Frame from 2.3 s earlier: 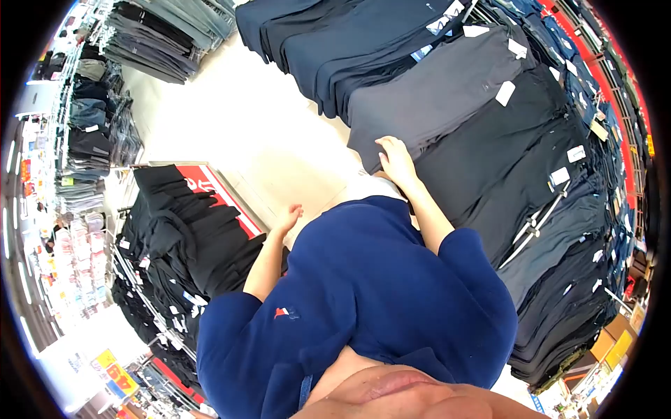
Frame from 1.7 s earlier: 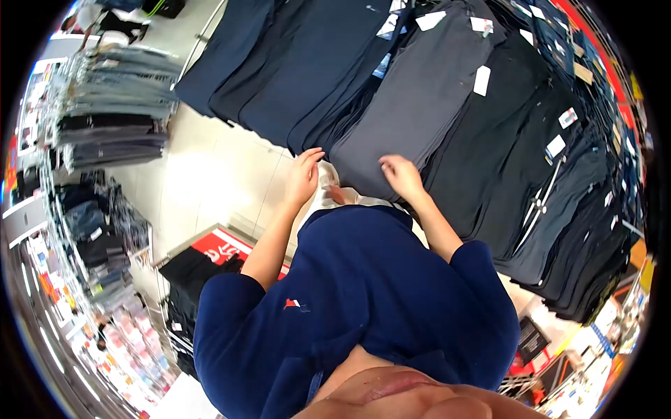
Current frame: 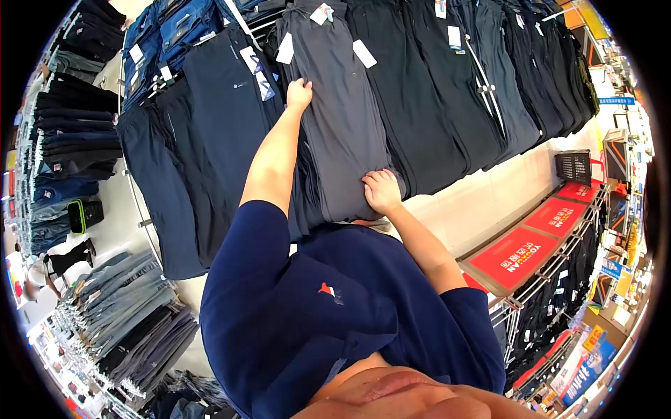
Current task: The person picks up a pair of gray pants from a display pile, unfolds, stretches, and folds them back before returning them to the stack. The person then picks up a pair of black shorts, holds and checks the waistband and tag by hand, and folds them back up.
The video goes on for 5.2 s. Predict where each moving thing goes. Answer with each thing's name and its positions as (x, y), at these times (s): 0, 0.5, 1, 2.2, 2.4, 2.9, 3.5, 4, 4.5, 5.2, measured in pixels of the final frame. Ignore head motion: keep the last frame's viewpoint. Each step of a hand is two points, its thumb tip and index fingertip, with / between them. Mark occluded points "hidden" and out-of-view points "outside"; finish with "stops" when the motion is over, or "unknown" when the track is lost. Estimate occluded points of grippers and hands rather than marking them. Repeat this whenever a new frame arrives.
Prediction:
gray drawstring pants: (338, 120) (364, 167) (378, 220) (369, 207) (368, 223) (363, 259) (381, 275) (411, 261) (419, 266) (441, 249)
left hand: (311, 82)/(304, 82) (361, 161)/(361, 137) (408, 293)/(411, 284) (351, 232)/(371, 209) (363, 246)/(366, 220) (359, 291)/(341, 251) (388, 309)/(378, 279) (375, 309)/(384, 291) (371, 303)/(373, 296) (415, 293)/(411, 269)
right hand: (367, 186)/(366, 180) (410, 160)/(404, 160) (366, 173)/(363, 171) (409, 256)/(398, 229) (399, 284)/(392, 267) (398, 321)/(379, 311) (412, 338)/(405, 325) (480, 301)/(481, 299) (482, 321)/(485, 324) (501, 320)/(500, 317)

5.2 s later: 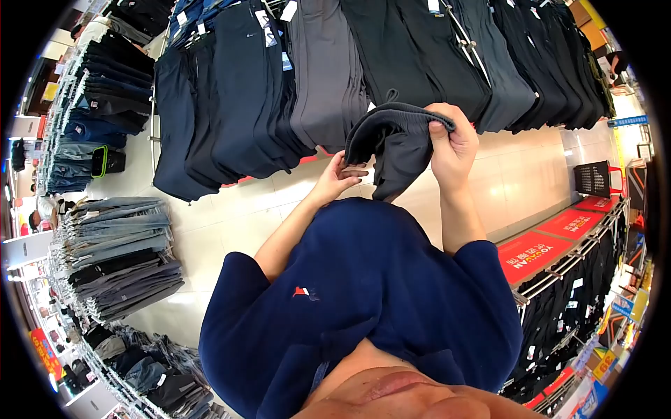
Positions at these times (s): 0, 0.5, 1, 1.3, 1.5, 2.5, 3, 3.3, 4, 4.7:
gray drawstring pants: (396, 145) (382, 137) (344, 133) (346, 131) (355, 127) (373, 221) (371, 158) (374, 155) (370, 118) (375, 117)
left hand: (358, 177)/(356, 152) (297, 129)/(298, 123) (189, 138)/(196, 138) (203, 131)/(208, 128) (220, 115)/(226, 112) (262, 230)/(269, 214) (204, 144)/(210, 133) (208, 141)/(215, 130) (269, 70)/(277, 66) (375, 91)/(372, 82)
right hand: (428, 117)/(425, 113) (453, 114)/(448, 111) (491, 110)/(487, 106) (488, 107)/(485, 104) (473, 99)/(472, 94) (488, 245)/(481, 234) (505, 158)/(505, 150) (505, 157)/(502, 147) (463, 79)/(463, 77) (382, 95)/(389, 82)

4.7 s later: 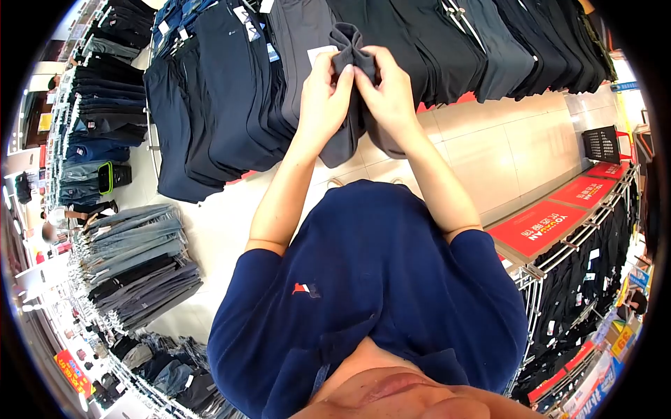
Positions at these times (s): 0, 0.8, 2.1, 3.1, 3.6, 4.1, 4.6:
gray drawstring pants: (353, 94) (345, 110) (314, 108) (343, 109) (351, 109) (358, 103) (340, 109)
left hand: (350, 68)/(345, 59) (317, 90)/(313, 80) (261, 99)/(247, 84) unknown
right hand: (357, 70)/(363, 56) (386, 97)/(395, 54) (367, 70)/(374, 56) unknown

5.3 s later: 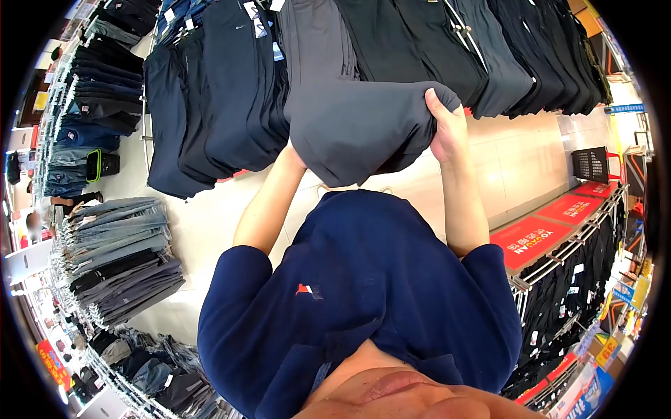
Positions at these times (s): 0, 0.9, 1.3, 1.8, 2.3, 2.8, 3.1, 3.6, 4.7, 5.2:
gray drawstring pants: (362, 126) (343, 127) (347, 110) (333, 124) (360, 134) (365, 115) (349, 127) (355, 129) (369, 151) (375, 182)
left hand: (323, 116)/(342, 103) (277, 97)/(286, 96) (268, 87)/(281, 78) (266, 90)/(309, 80) (309, 119)/(316, 113) (307, 96)/(323, 88) (304, 120)/(313, 99) (287, 111)/(303, 104) (365, 136)/(385, 129) (340, 114)/(357, 109)
right hand: (430, 90)/(416, 90) (413, 99)/(399, 97) (435, 90)/(410, 81) (384, 111)/(372, 105) (409, 98)/(402, 97) (427, 117)/(411, 100) (397, 114)/(389, 104) (417, 97)/(408, 95) (387, 161)/(368, 130) (430, 262)/(412, 248)

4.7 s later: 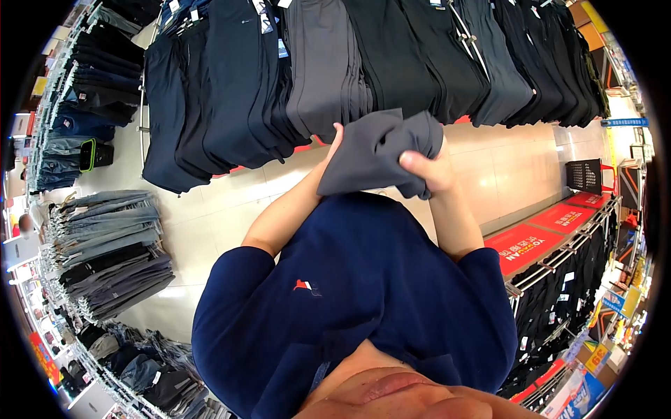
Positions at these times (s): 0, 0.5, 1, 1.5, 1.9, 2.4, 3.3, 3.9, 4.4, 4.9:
gray drawstring pants: (380, 154) (382, 185) (396, 103) (378, 141) (371, 132) (362, 135) (362, 142) (366, 145) (356, 143) (354, 132)
left hand: (373, 139)/(392, 133) (348, 115)/(365, 112) (369, 168)/(375, 155) (330, 150)/(338, 109) (333, 130)/(319, 100) (332, 132)/(336, 119) (336, 153)/(334, 126) (326, 145)/(317, 143) (323, 144)/(318, 138) (313, 130)/(309, 122)
right hand: (404, 166)/(385, 134) (435, 265)/(418, 252) (449, 80)/(401, 83) (402, 135)/(405, 94) (395, 138)/(399, 99) (430, 150)/(458, 87) (400, 155)/(402, 140) (410, 165)/(417, 142) (390, 162)/(398, 147) (400, 151)/(412, 136)

